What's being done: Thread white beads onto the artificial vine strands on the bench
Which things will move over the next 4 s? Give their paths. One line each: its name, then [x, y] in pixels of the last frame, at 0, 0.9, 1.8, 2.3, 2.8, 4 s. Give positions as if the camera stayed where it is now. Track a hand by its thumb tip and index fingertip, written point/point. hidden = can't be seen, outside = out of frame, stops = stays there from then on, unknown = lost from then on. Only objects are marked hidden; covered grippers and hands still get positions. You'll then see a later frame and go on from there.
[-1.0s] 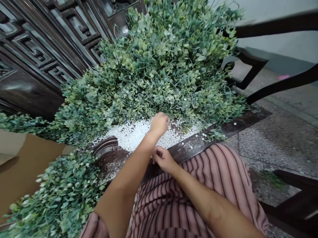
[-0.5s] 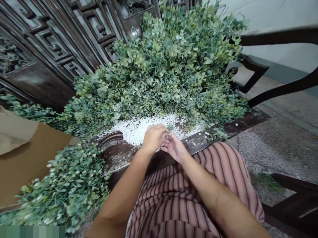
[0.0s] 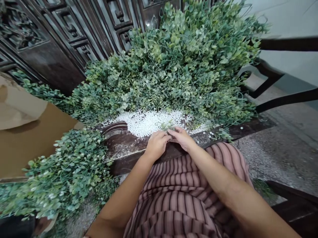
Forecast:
small green vine sprig: [167, 127] [164, 125] [177, 115] hidden hidden [162, 142]
left hand: [166, 139]/[171, 139] [169, 127]/[164, 127] [149, 137]/[150, 134] [155, 135]/[155, 133] [154, 135]/[155, 134] [159, 132]/[157, 134]
right hand: [165, 130]/[170, 131] [165, 127]/[165, 126] [180, 114]/[180, 113] unknown

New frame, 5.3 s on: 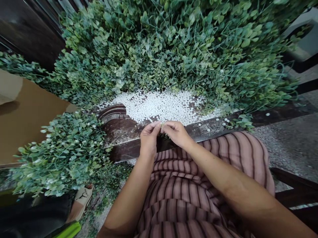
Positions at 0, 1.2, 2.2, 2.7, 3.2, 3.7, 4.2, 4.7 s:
right hand: [163, 127]/[164, 134] [167, 126]/[170, 133] [165, 126]/[167, 134] [162, 125]/[165, 134] [162, 126]/[162, 134] [163, 127]/[165, 136] stops

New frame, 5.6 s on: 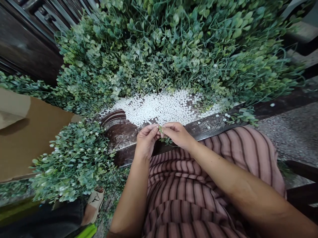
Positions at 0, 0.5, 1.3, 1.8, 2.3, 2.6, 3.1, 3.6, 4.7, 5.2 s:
small green vine sprig: [164, 136] [165, 136] [169, 137] [206, 125] [193, 122] hidden hidden hidden hidden hidden
bunch of white-beaded vine sprigs: [76, 159] [76, 159] [76, 159] [76, 159] [76, 164] [76, 159] [73, 156] [56, 160] hidden outside
left hand: [159, 128]/[158, 126] [161, 128]/[159, 126] [164, 127]/[162, 127] [116, 151]/[117, 146] [85, 172]/[42, 186] [79, 169]/[38, 184] [85, 168]/[59, 171] unknown
right hand: [162, 130]/[162, 138] [163, 130]/[163, 138] [162, 128]/[165, 136] [209, 109]/[206, 111] [188, 112]/[197, 110] [122, 137]/[131, 112] [67, 187]/[72, 152] [49, 183]/[31, 161] unknown

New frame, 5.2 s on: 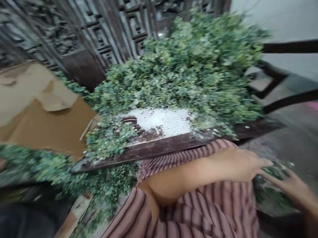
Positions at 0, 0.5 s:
left hand: [254, 168]/[265, 164] [103, 148]/[82, 142]

